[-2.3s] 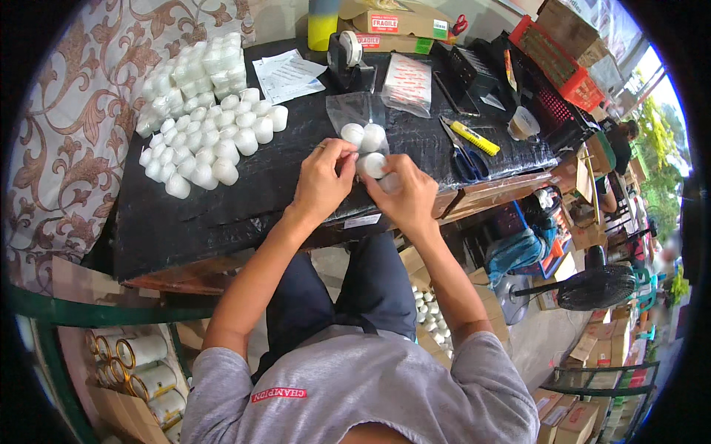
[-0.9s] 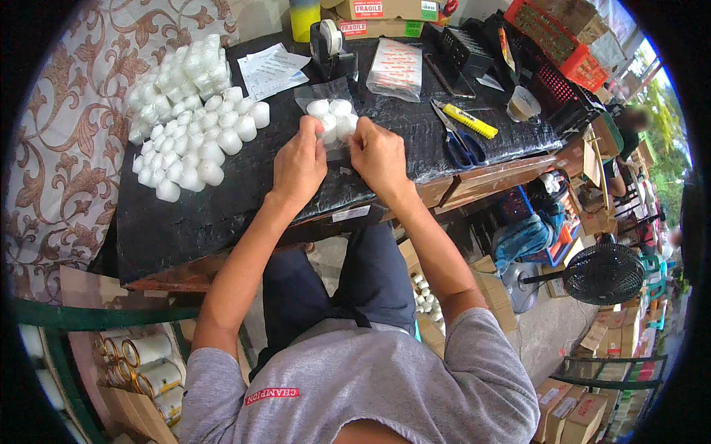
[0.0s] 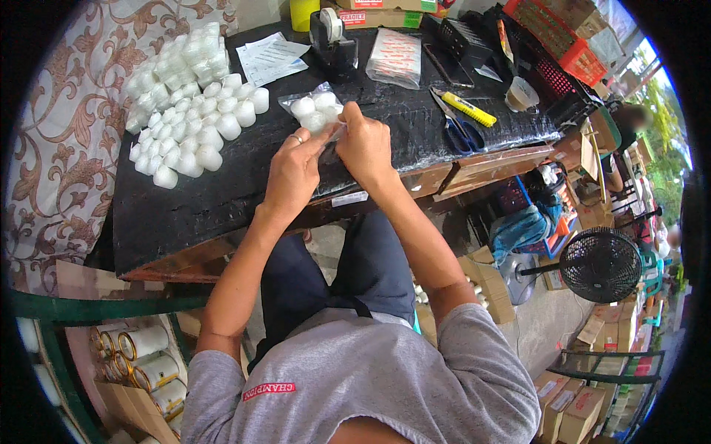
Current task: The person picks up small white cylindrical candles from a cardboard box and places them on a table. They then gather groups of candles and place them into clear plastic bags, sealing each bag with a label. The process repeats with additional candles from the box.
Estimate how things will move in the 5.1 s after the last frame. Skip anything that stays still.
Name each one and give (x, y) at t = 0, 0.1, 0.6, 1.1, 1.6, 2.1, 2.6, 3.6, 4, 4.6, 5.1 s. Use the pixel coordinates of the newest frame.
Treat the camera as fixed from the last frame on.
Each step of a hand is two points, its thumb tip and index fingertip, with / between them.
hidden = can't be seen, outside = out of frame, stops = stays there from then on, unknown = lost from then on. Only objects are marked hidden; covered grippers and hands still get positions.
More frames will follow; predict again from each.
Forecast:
left hand: (317, 150)/(332, 127) (312, 151)/(323, 123) (304, 153)/(307, 108) (305, 150)/(293, 123) (305, 154)/(295, 117) (327, 124)/(315, 82) (329, 124)/(324, 78) (306, 149)/(301, 138) (305, 149)/(300, 133) (330, 160)/(321, 146) (332, 164)/(327, 152)
right hand: (343, 128)/(346, 120) (344, 127)/(350, 124) (347, 130)/(337, 109) (325, 135)/(314, 115) (330, 125)/(325, 101) (347, 131)/(336, 107) (336, 128)/(335, 111) (319, 125)/(315, 107) (317, 123)/(315, 101) (278, 111)/(262, 102) (231, 132)/(195, 133)

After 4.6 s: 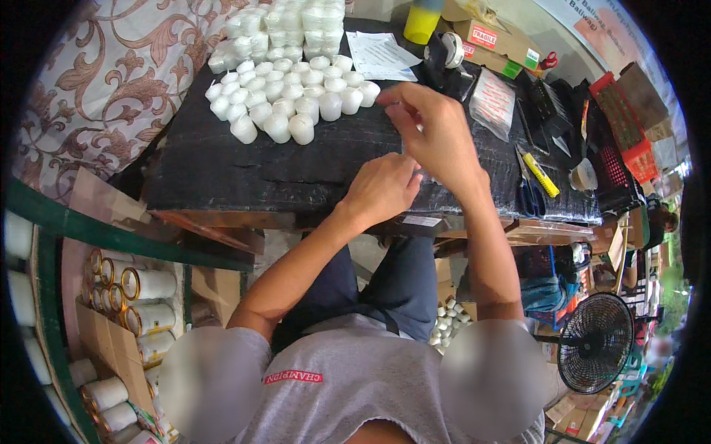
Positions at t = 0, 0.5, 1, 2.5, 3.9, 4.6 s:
small white candle: (308, 109) (308, 109) (311, 105) (361, 139) (385, 98) (415, 152)
small white candle: (342, 63) (342, 63) (342, 63) (359, 69) (411, 98) (447, 210)
left hand: (417, 178)/(413, 162) (417, 182)/(417, 169) (416, 184)/(419, 169) (418, 183)/(414, 172) (415, 173)/(404, 164) (408, 154)/(406, 146)
right hand: (399, 116)/(387, 100) (329, 112)/(291, 97) (321, 114)/(297, 96) (359, 79)/(348, 66) (405, 119)/(396, 85) (446, 184)/(453, 187)

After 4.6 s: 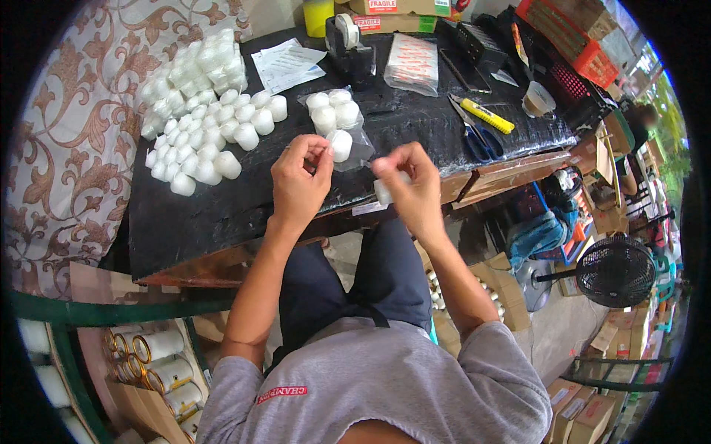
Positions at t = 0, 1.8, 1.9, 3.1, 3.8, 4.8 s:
small white candle: (339, 144) (328, 141) (329, 142) (323, 132) (320, 132) (320, 138)
small white candle: (387, 189) (354, 190) (356, 189) (348, 135) stops
left hand: (329, 150)/(324, 143) (335, 154)/(315, 127) (334, 154)/(315, 128) (330, 143)/(310, 152) (323, 145)/(309, 154) (328, 161)/(305, 143)
right hand: (374, 164)/(384, 164) (343, 194)/(348, 154) (345, 194)/(350, 155) (348, 151)/(373, 146) (342, 152)/(368, 146) (346, 146)/(350, 120)

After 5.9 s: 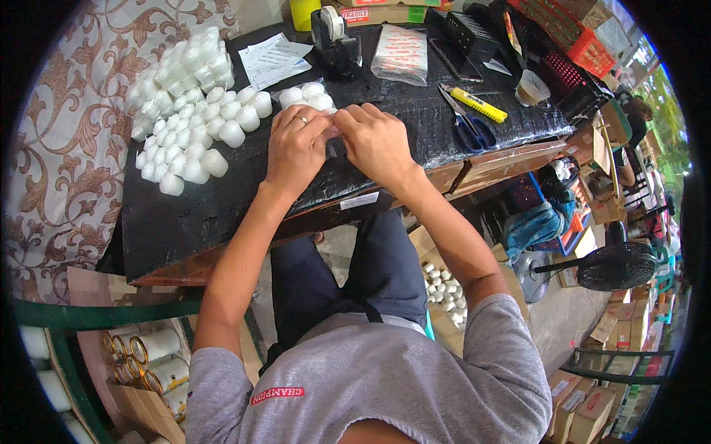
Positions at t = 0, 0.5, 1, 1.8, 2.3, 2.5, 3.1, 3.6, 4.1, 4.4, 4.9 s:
clear plastic bag of white candles: (310, 105) (315, 110) (309, 108) (310, 112) (315, 118) (315, 118) (315, 118) (315, 118) (315, 118) (315, 118) (324, 122)
strip of clear tape: hidden hidden hidden hidden hidden hidden (352, 31) (362, 73) (326, 141) (291, 171) (340, 166)
left hand: (326, 128)/(328, 124) (325, 131)/(326, 129) (298, 144)/(289, 131) (308, 141)/(288, 124) (328, 254)/(335, 247) (325, 269)/(328, 257) (294, 200)/(304, 181) (343, 54)/(352, 54) (291, 116)/(291, 113) (268, 152)/(274, 142) (299, 126)/(347, 107)
right hand: (342, 131)/(345, 124) (342, 147)/(345, 142) (316, 139)/(306, 117) (338, 138)/(351, 127) (419, 209)/(426, 205) (370, 238)/(384, 218) (345, 28)/(355, 21) (369, 89)/(383, 76) (356, 162)/(354, 153) (315, 201)/(314, 197) (346, 185)/(340, 178)

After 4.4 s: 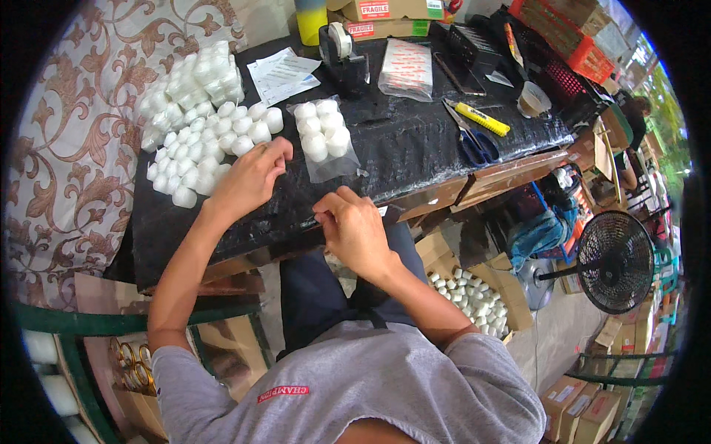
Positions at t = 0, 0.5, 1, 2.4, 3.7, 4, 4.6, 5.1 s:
clear plastic bag of white candles: (322, 134) (333, 139) (329, 160) (329, 182) (326, 151) (322, 147) (299, 131) (330, 150)
strip of clear tape: (302, 186) (349, 182) (363, 174) (342, 215) hidden hidden hidden hidden
left hand: (279, 167)/(285, 157) (309, 142)/(355, 124) (312, 183)/(336, 185) (324, 217)/(337, 196) (325, 180)/(328, 164) (329, 171)/(330, 157) (306, 148)/(281, 134) (312, 156)/(313, 127)
right hand: (325, 215)/(324, 212) (355, 200)/(350, 193) (383, 176)/(375, 170) (350, 216)/(346, 213) (353, 112)/(344, 91) (346, 152)/(327, 137) (361, 113)/(357, 84) (360, 54)/(371, 46)

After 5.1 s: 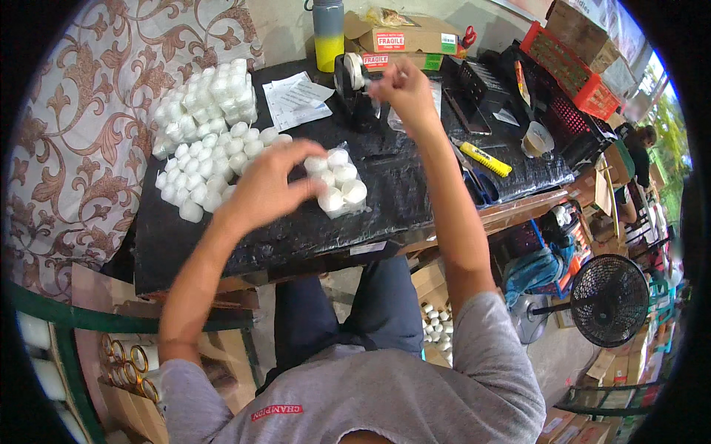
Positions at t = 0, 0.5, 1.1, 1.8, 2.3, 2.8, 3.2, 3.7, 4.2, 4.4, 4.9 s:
clear plastic bag of white candles: (337, 182) (337, 180) (337, 180) (337, 180) (334, 174) (363, 195) (351, 189) (325, 197) (329, 195) stops
strip of clear tape: (369, 87) (386, 125) (388, 128) (344, 202) (342, 182) hidden hidden hidden hidden hidden hidden
left hand: (319, 187)/(323, 159) (369, 105)/(375, 108) (372, 102)/(373, 102) (311, 225)/(318, 195) (303, 186)/(329, 179) (362, 215)/(370, 165) (363, 216)/(362, 167) (345, 210)/(333, 189) (341, 194)/(323, 148) (337, 196)/(334, 163) (331, 187)/(328, 168)
right hand: (374, 87)/(385, 79) (401, 142)/(404, 126) (403, 142)/(407, 124) (384, 209)/(376, 199) (362, 194)/(367, 181) (387, 213)/(403, 181) (370, 207)/(373, 193) (335, 200)/(349, 189) (335, 160)/(335, 159) (341, 158)/(335, 155) (366, 70)/(368, 62)

